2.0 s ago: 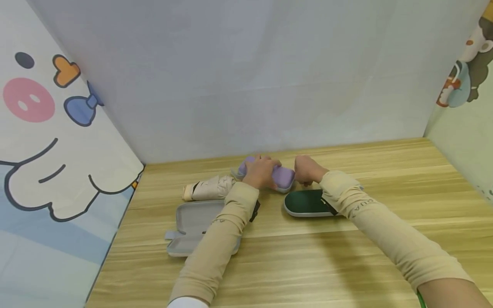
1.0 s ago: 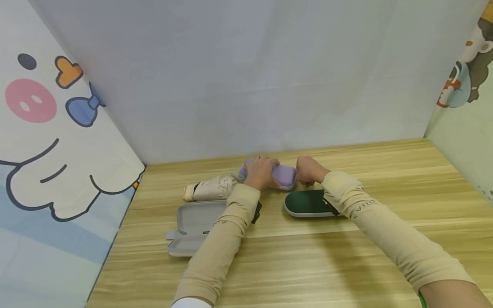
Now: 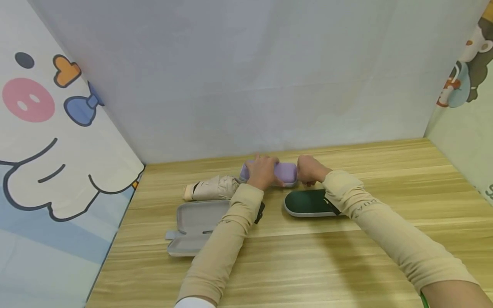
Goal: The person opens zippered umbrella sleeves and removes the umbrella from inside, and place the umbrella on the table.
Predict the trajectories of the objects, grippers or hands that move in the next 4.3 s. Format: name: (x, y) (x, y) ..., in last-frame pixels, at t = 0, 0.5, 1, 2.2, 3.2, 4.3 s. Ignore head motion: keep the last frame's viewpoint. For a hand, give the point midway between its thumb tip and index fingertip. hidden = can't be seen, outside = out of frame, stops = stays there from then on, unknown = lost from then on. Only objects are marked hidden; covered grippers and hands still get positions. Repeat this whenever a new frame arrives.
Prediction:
left hand: (277, 172) (277, 171) (278, 170) (281, 170) (254, 171) (255, 171)

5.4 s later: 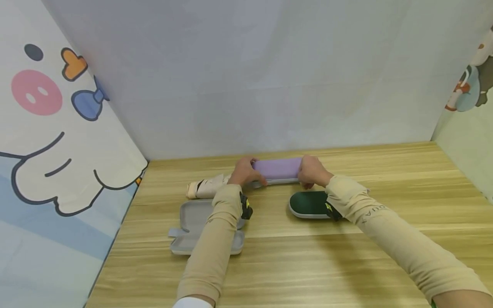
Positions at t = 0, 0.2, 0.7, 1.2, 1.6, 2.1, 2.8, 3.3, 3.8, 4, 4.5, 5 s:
right hand: (298, 179) (296, 179) (292, 179) (288, 178) (283, 177) (269, 177) (288, 164) (298, 154) (296, 157) (294, 161) (294, 165) (292, 167)

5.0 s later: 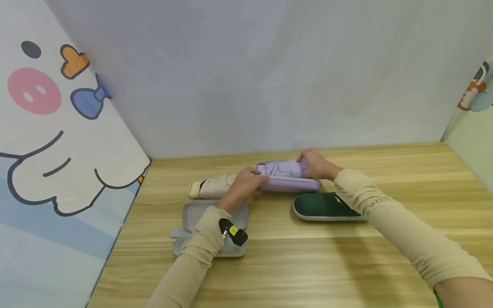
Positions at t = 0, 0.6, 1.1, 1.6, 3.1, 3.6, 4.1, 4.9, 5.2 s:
folded lavender umbrella: (282, 169) (282, 169) (284, 167) (282, 163) (321, 145) (342, 154) (357, 162) (364, 170) (364, 170)
left hand: (261, 175) (261, 176) (261, 176) (261, 185) (260, 184) (260, 184) (260, 184) (259, 183) (258, 178)
right hand: (296, 168) (295, 167) (292, 164) (291, 156) (333, 139) (353, 148) (368, 157) (376, 164) (373, 164)

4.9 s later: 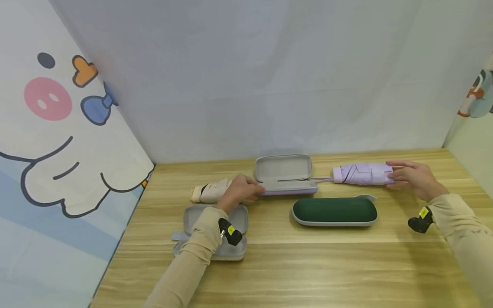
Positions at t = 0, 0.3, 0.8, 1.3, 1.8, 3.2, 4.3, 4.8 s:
dark green zippered umbrella case: (335, 211) (335, 211) (335, 211) (335, 211) (335, 211) (336, 212) (338, 221) (339, 221)
left hand: (259, 187) (258, 182) (253, 168) (263, 170) (277, 184) (299, 208) (305, 214) (305, 213)
right hand: (375, 169) (372, 169) (385, 160) (375, 166) (368, 181) (353, 195) (356, 206) (356, 207)

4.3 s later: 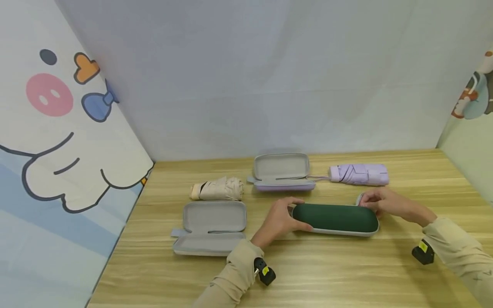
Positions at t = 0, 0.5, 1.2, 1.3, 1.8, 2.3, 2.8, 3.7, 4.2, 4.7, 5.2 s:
right hand: (353, 204) (353, 205) (353, 203) (353, 203) (355, 202) (358, 203) (362, 206) (365, 209) (366, 211) stops

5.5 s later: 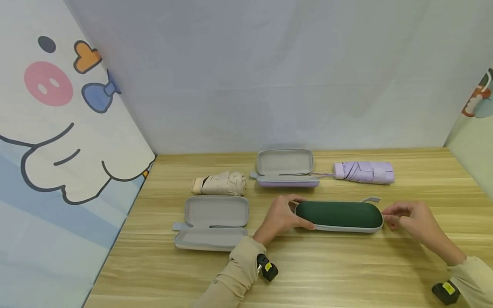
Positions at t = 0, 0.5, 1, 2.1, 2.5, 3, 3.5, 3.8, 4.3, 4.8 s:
right hand: (372, 212) (373, 213) (374, 215) (376, 219) (377, 222) (377, 223) (375, 226) (375, 227) (373, 228) (369, 229)

